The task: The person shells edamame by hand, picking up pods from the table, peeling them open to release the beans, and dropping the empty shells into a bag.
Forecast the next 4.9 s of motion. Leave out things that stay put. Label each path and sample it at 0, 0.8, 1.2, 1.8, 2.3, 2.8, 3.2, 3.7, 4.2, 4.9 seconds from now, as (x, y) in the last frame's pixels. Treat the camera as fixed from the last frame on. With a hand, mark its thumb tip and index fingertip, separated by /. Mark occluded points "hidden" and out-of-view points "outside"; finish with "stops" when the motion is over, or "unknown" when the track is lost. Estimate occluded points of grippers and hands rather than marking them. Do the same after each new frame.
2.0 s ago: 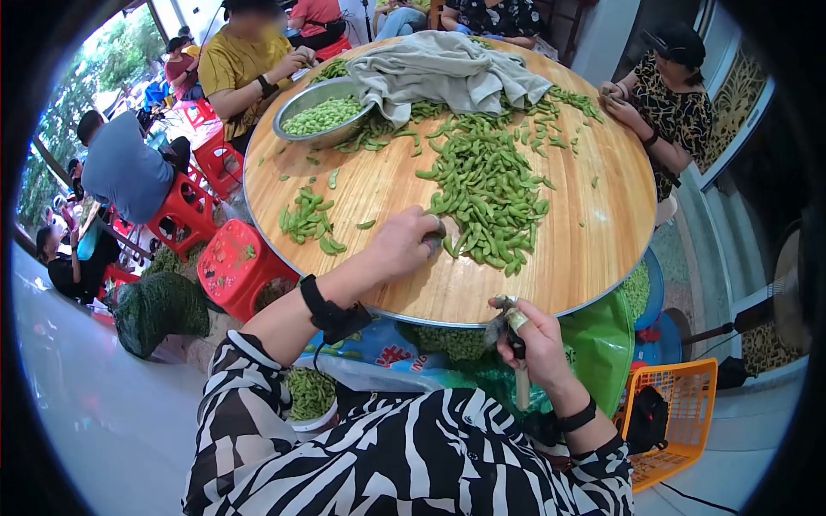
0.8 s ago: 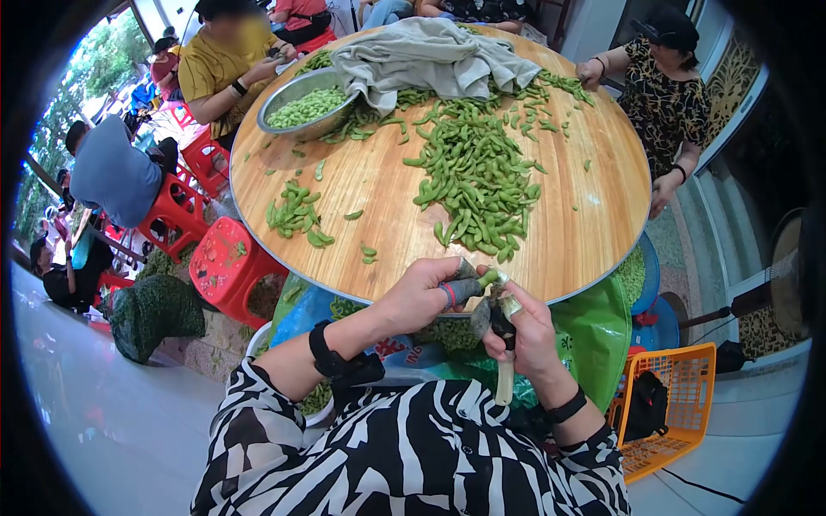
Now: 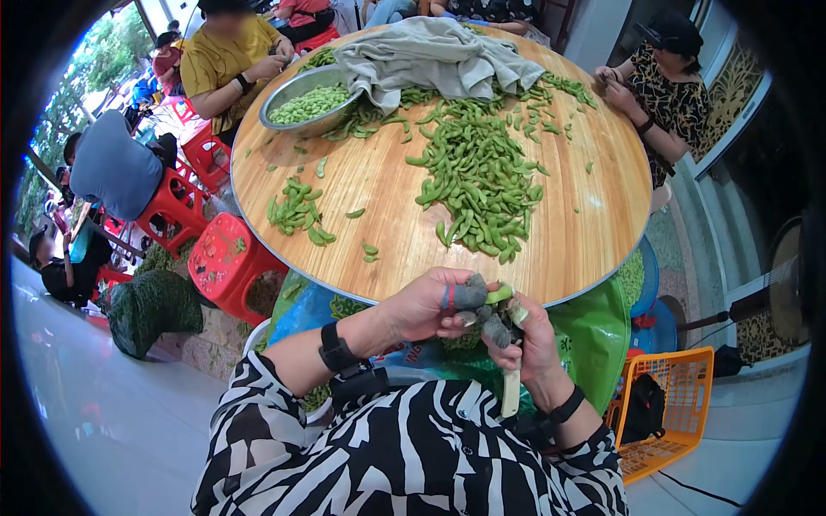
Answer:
small knife with pale handle: (511, 364) (512, 344) (514, 349) hidden hidden (513, 351) (530, 346) (520, 342) stops
green edamame pod: (498, 294) (486, 301) (485, 322) hidden hidden hidden hidden hidden hidden hidden
left hand: (480, 292)/(499, 290) (462, 310)/(465, 303) (471, 327)/(466, 319) (465, 336)/(463, 326) (335, 242)/(339, 236) (317, 31)/(328, 27) (430, 153)/(421, 149) (452, 220)/(458, 204) (494, 280)/(505, 262) (484, 277)/(499, 266)
right hand: (517, 301)/(488, 285) (495, 303)/(495, 287) (489, 327)/(489, 317) (486, 328)/(491, 320) (489, 333)/(489, 324) (501, 318)/(486, 307) (525, 309)/(504, 296) (519, 299)/(498, 281) (534, 283)/(508, 260) (517, 293)/(503, 262)

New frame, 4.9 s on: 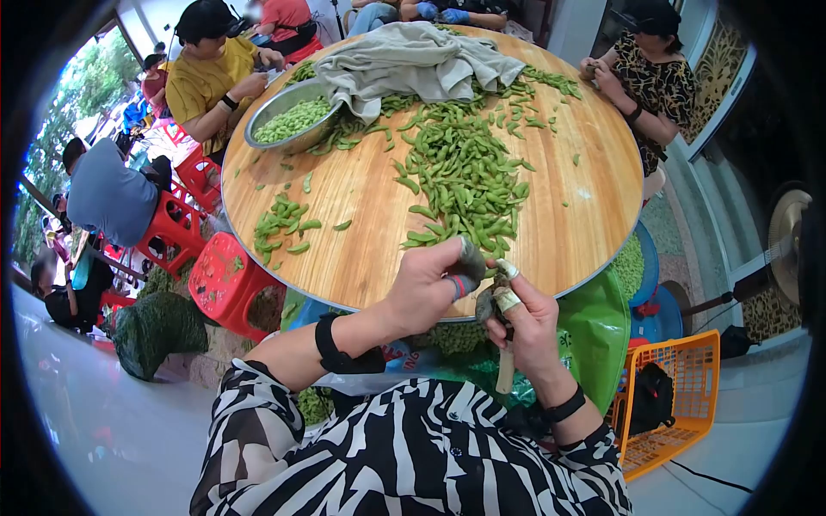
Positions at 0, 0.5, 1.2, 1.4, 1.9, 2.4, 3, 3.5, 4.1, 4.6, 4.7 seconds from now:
small knife with pale handle: (506, 346) (509, 355) (504, 349) hidden hidden hidden (507, 358) (498, 351) (502, 355) (507, 364) (507, 362)
green edamame pod: (489, 273) (487, 279) (484, 277) (484, 288) (477, 300) (472, 327) hidden hidden hidden hidden hidden
left hand: (469, 281)/(483, 268) (477, 278)/(482, 263) (470, 275)/(477, 277) (470, 292)/(476, 289) (459, 307)/(461, 289) (455, 323)/(461, 307) (413, 236)/(413, 225) (464, 286)/(466, 271) (465, 294)/(472, 277) (458, 286)/(475, 278) (468, 291)/(474, 271)
right hand: (503, 294)/(487, 263) (509, 296)/(489, 268) (496, 304)/(483, 279) (492, 297)/(495, 281) (499, 314)/(503, 300) (481, 335)/(484, 325) (497, 316)/(474, 304) (499, 292)/(478, 268) (495, 302)/(475, 278) (502, 303)/(477, 282) (502, 303)/(479, 279)

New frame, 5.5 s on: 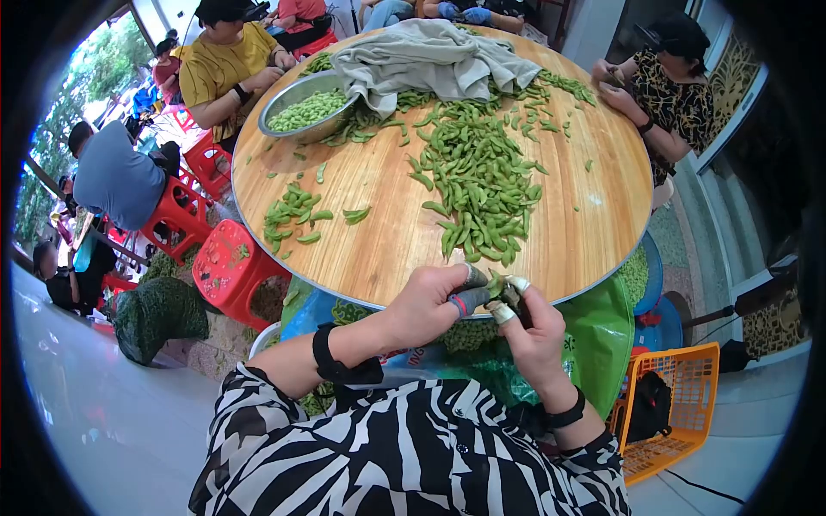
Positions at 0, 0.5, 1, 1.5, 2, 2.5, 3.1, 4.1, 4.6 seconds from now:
green edamame pod: (496, 286) (496, 319) (496, 320) (494, 330) (488, 332) (474, 320) hidden (374, 258) (374, 258)
left hand: (478, 294)/(483, 286) (470, 329)/(485, 320) (473, 337)/(474, 331) (478, 336)/(479, 332) (475, 338)/(481, 343) (452, 326)/(464, 313) (437, 322)/(468, 303) (496, 292)/(501, 284) (495, 294)/(504, 281)
right hand: (500, 306)/(506, 284) (500, 328)/(511, 312) (496, 334)/(508, 323) (502, 344)/(499, 323) (501, 340)/(499, 321) (504, 346)/(504, 331) (496, 325)/(497, 323) (529, 304)/(512, 277) (524, 308)/(505, 278)

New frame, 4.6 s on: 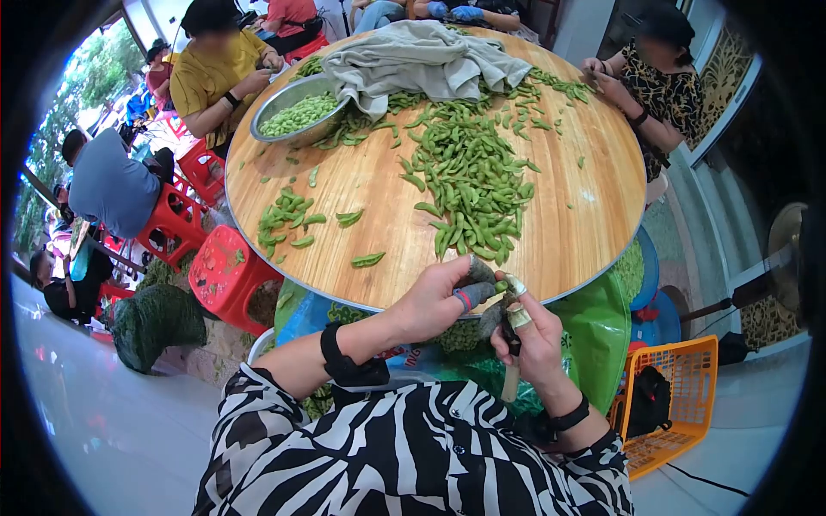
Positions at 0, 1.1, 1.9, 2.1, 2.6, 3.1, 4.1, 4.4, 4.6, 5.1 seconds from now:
small knife with pale handle: (512, 356) (514, 365) hidden hidden hidden (507, 350) (493, 353) (496, 353) (501, 353) (507, 357)
green edamame pod: (499, 285) (492, 284) (488, 304) (484, 308) hidden hidden hidden hidden hidden hidden
green edamame pod: hidden hidden hidden hidden hidden hidden (473, 281) (473, 287) (476, 292) (483, 309)
left hand: (488, 293)/(498, 280) (479, 296)/(484, 285) (471, 308)/(476, 307) (468, 314)/(472, 310) (354, 220)/(357, 208) (440, 249)/(441, 232) (465, 290)/(465, 269) (462, 291)/(462, 269) (463, 294)/(462, 271) (468, 304)/(474, 287)
right hand: (518, 306)/(498, 277) (513, 302)/(489, 279) (490, 322)/(494, 300) (487, 321)/(491, 298) (489, 330)/(482, 318) (499, 311)/(481, 292) (489, 301)/(471, 273) (488, 305)/(472, 277) (491, 309)/(473, 281) (499, 318)/(477, 295)

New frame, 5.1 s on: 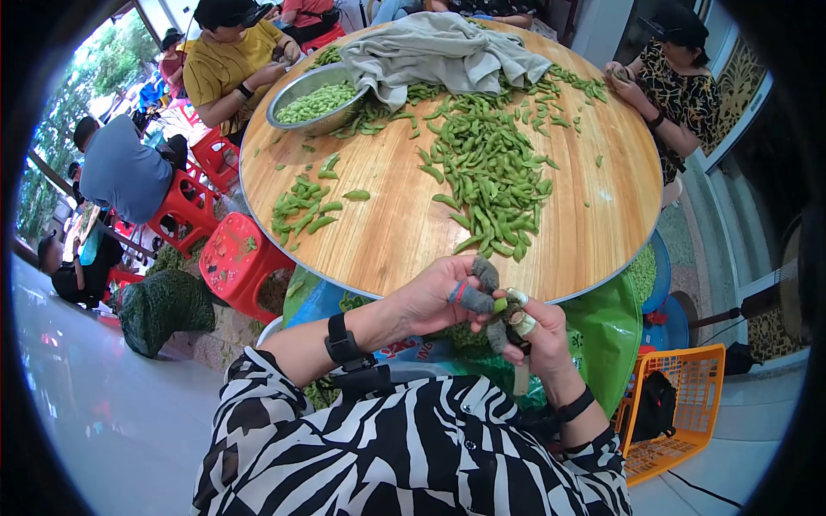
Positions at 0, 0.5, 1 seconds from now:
left hand: (486, 298)/(491, 281) (490, 302)/(496, 282) (491, 296)/(503, 269)
right hand: (516, 314)/(494, 289) (512, 303)/(502, 298) (510, 295)/(506, 296)

